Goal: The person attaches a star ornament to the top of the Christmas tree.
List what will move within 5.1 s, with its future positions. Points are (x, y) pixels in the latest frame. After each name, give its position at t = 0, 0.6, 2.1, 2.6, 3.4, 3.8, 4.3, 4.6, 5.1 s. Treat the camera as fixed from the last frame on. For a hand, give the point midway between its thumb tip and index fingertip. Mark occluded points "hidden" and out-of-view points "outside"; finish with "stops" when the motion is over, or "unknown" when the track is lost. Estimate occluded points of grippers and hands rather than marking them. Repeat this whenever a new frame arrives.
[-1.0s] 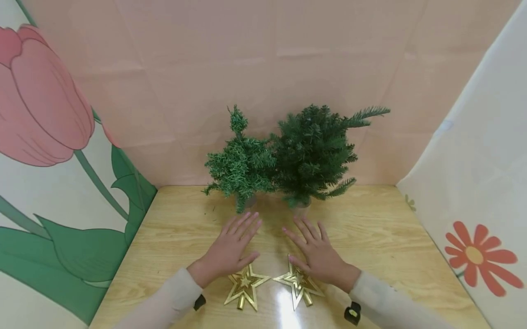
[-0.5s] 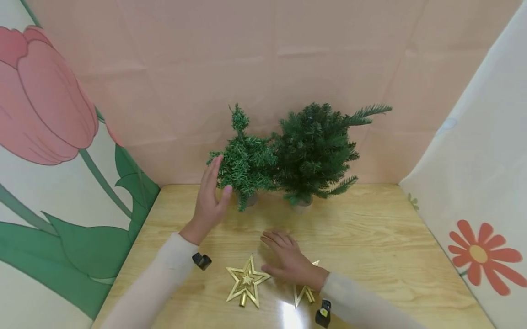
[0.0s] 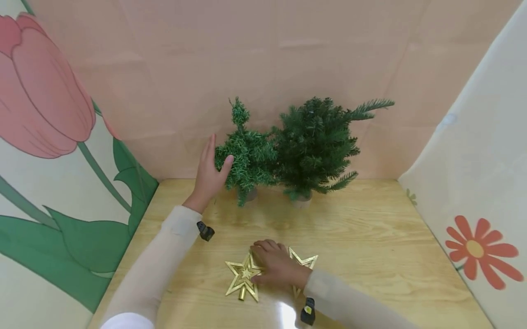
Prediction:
gold star tree topper: (246, 274) (246, 274) (247, 267) (248, 270) (261, 253) (264, 227) (259, 203) (259, 187) (257, 155)
left hand: (232, 144) (237, 147) (244, 155) stops
right hand: (261, 263) (260, 275) (264, 266) (267, 261) (277, 244) (283, 217) (280, 195) (281, 179) (278, 147)

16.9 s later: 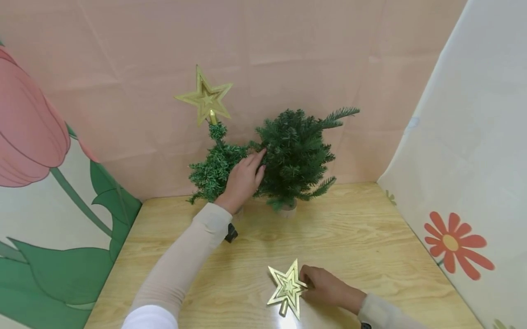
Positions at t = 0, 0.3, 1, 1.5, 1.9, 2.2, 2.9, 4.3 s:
gold star tree topper: (287, 287) (288, 283) (294, 268) (299, 235) (300, 215) (299, 194) (299, 134) (304, 76)
right hand: (313, 289) (315, 285) (317, 261) (325, 231) (327, 208) (327, 188) (335, 130) (335, 68)

